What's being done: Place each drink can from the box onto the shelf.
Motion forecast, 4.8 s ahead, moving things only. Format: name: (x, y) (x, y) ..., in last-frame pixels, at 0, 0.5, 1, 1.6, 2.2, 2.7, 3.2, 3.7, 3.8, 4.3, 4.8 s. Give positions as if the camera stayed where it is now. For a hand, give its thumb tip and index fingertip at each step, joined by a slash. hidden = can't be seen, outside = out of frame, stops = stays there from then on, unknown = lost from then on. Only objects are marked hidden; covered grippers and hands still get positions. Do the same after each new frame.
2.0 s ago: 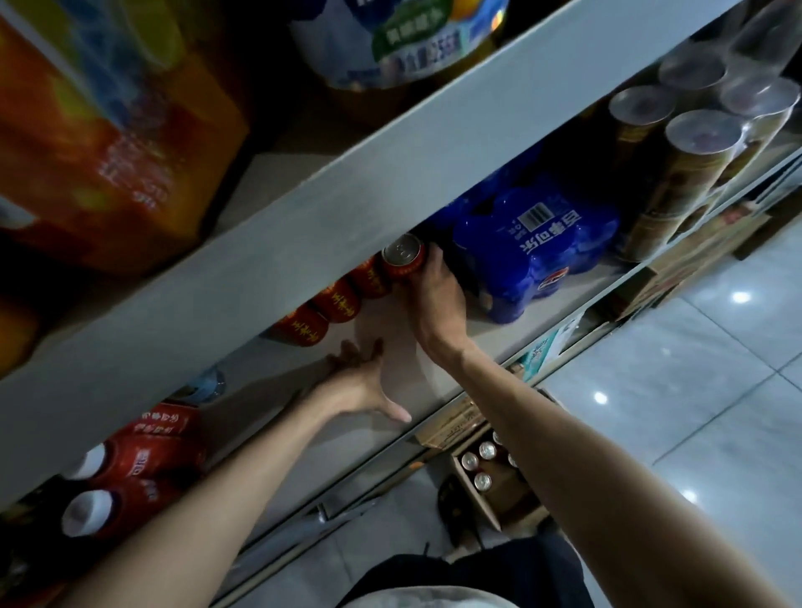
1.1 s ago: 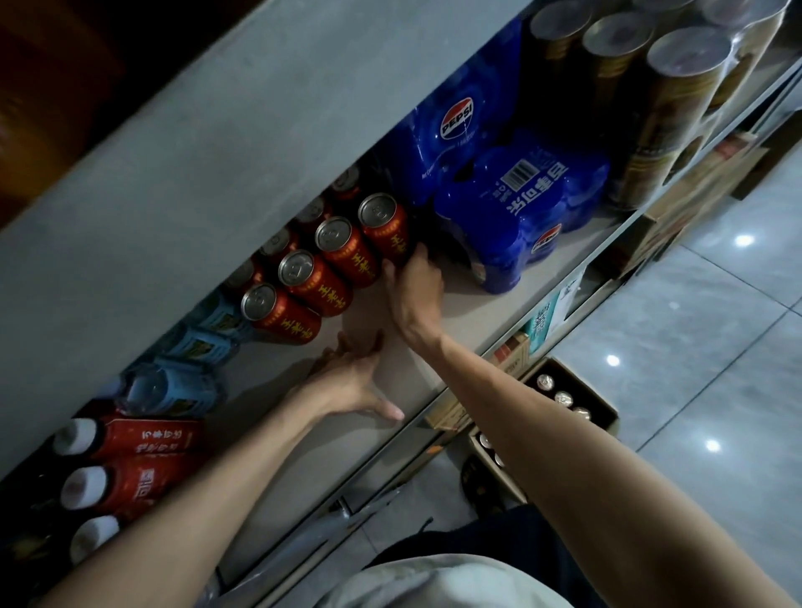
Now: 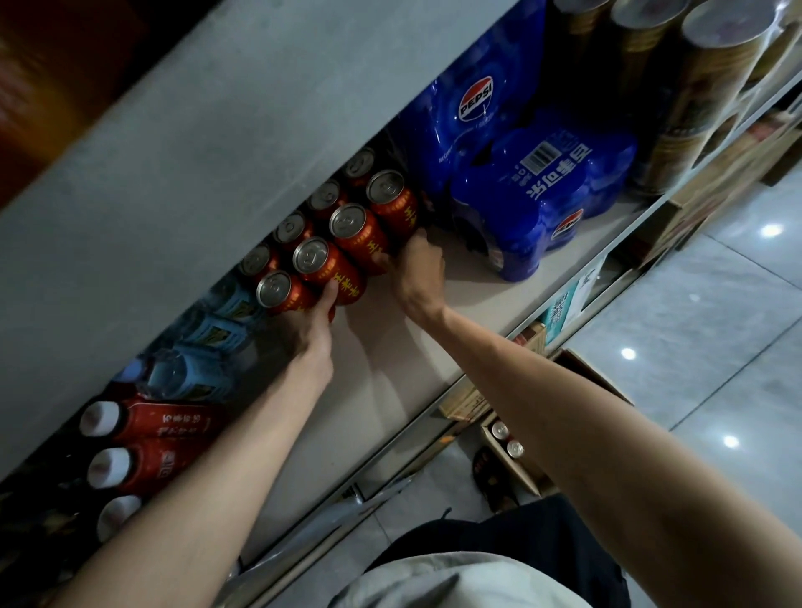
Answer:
red drink can: (515, 449) (515, 449) (515, 449) (515, 449) (513, 449) (573, 451) (696, 464) (497, 356) (471, 340) (427, 255) (421, 256)
left hand: (333, 281)/(300, 295) (367, 318)/(357, 319) (594, 449)/(595, 440) (509, 451)/(498, 449) (494, 451)/(487, 441) (565, 478)/(554, 438) (697, 506)/(696, 463) (546, 427)/(485, 369) (512, 401)/(457, 348) (445, 391)/(388, 316) (445, 391)/(387, 316)
right hand: (382, 257)/(407, 236) (416, 287)/(419, 273) (657, 439)/(646, 426) (555, 475)/(552, 464) (518, 449)/(517, 441) (587, 450)/(587, 448) (736, 458)/(683, 400) (479, 389)/(499, 323) (443, 363)/(471, 306) (424, 279)/(437, 224) (427, 274)/(424, 219)

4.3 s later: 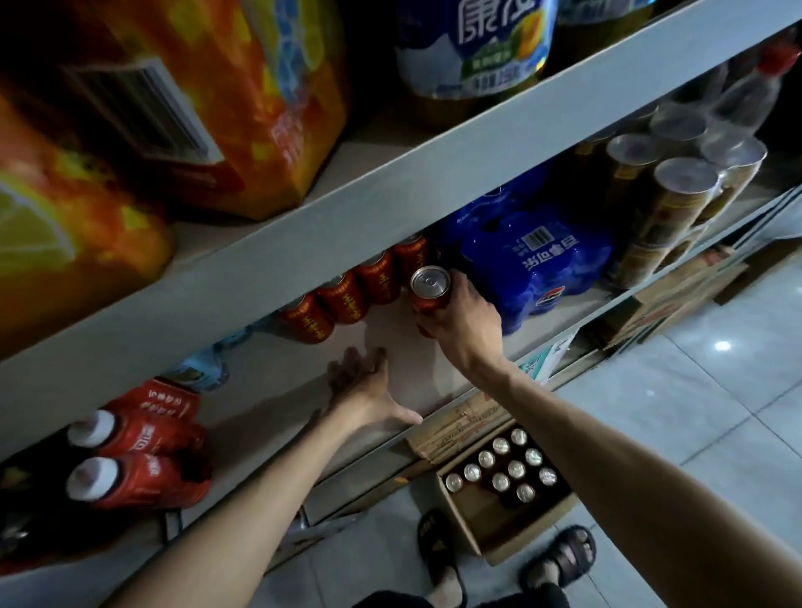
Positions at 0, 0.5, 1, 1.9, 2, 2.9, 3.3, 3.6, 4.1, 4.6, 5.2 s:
red drink can: (430, 296) (425, 296) (425, 302) (429, 279) (430, 280) (433, 273) stops
red drink can: (500, 483) (500, 483) (500, 483) (500, 483) (500, 483) (500, 483) (500, 483) (500, 483) (497, 484) (497, 496) (591, 499)
left hand: (421, 420)/(381, 343) (420, 420)/(380, 342) (420, 421)/(380, 342) (421, 419)/(380, 342) (421, 418)/(380, 342) (442, 417)/(425, 365) (508, 511)/(510, 502) (480, 504)/(479, 503) (464, 499)/(435, 490) (474, 510)/(449, 496) (576, 538)/(567, 478)
right hand: (423, 315)/(444, 272) (426, 312)/(435, 265) (414, 305)/(420, 265) (429, 277)/(441, 241) (429, 278)/(441, 242) (530, 397)/(525, 379) (576, 526)/(571, 517) (531, 534)/(531, 516) (497, 489)/(498, 473) (495, 505)/(505, 488) (610, 520)/(608, 482)

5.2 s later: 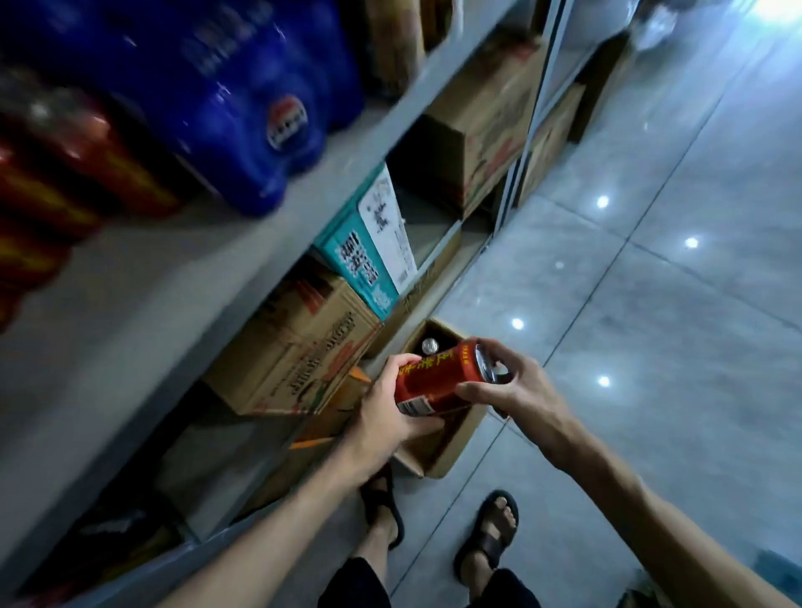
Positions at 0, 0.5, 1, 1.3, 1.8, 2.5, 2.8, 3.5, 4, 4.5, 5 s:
red drink can: (444, 377) (189, 272) (58, 244) (79, 210) (88, 216) (81, 210) stops
left hand: (445, 428)/(423, 365) (188, 398)/(182, 295) (51, 324)/(56, 264) (139, 403)/(86, 312) (147, 406)/(93, 316) (153, 408)/(102, 316) (153, 406)/(99, 315) (157, 373)/(118, 296) (418, 417)/(409, 403) (396, 427)/(383, 437) (393, 434)/(383, 438)
right hand: (459, 392)/(458, 349) outside/(168, 175) outside (42, 240)/(10, 143) (43, 242)/(25, 151) (2, 200)/(5, 148) (4, 203)/(1, 139) (168, 211)/(173, 151) (468, 382)/(477, 378) (447, 409)/(454, 386) (447, 406)/(456, 391)

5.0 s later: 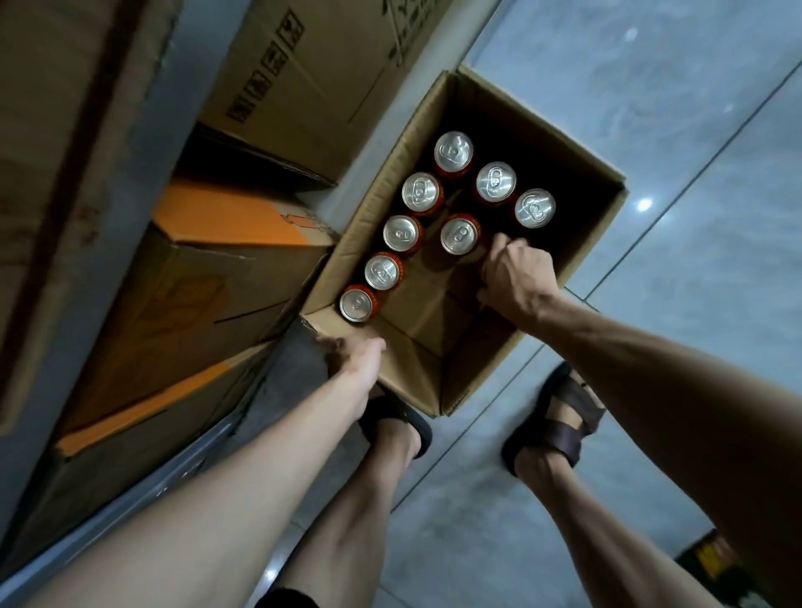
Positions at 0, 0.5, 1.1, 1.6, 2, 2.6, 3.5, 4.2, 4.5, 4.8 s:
red drink can: (499, 261) (745, 464) hidden hidden hidden hidden hidden hidden hidden hidden
left hand: (379, 343)/(360, 346) (627, 573)/(512, 275) unknown

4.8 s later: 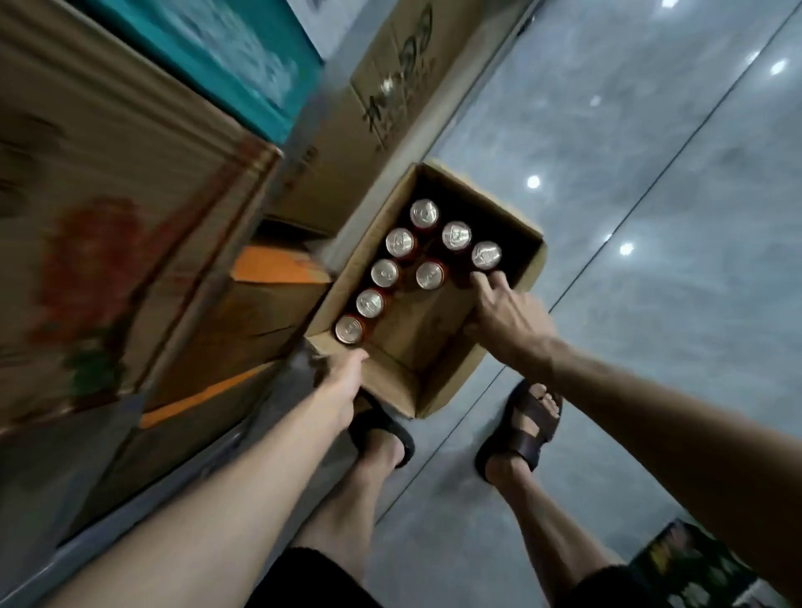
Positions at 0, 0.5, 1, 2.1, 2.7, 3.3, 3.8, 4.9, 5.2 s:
red drink can: (430, 276) (430, 269) (448, 313) hidden hidden hidden hidden hidden hidden
left hand: (368, 354)/(355, 355) (371, 341)/(364, 345) (444, 368)/(396, 273) unknown
right hand: (469, 316)/(478, 276) (430, 282)/(427, 257) (460, 270)/(464, 288) unknown

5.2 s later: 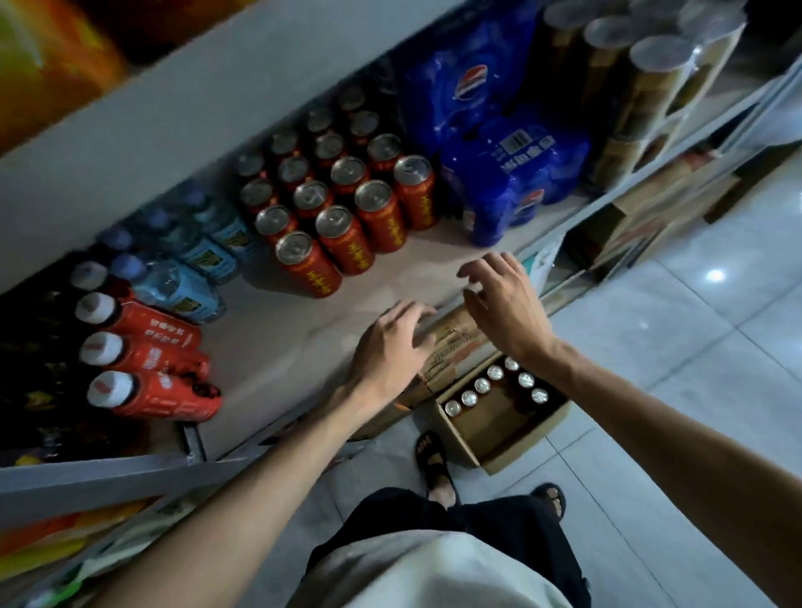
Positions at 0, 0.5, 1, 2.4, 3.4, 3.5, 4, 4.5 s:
red drink can: (469, 399) (469, 399) (471, 398) (568, 356) (435, 226) (434, 231) (438, 226) (435, 221)
left hand: (433, 337)/(434, 314) (497, 407)/(497, 402) (459, 414)/(448, 413) (575, 385)/(560, 356) (419, 325)/(383, 280) stops
right hand: (467, 293)/(462, 274) (555, 422)/(551, 415) (482, 407)/(475, 391) (590, 317)/(584, 356) (432, 243)/(429, 187) (436, 243)/(428, 191) (438, 247)/(440, 184) (437, 231)/(436, 181)

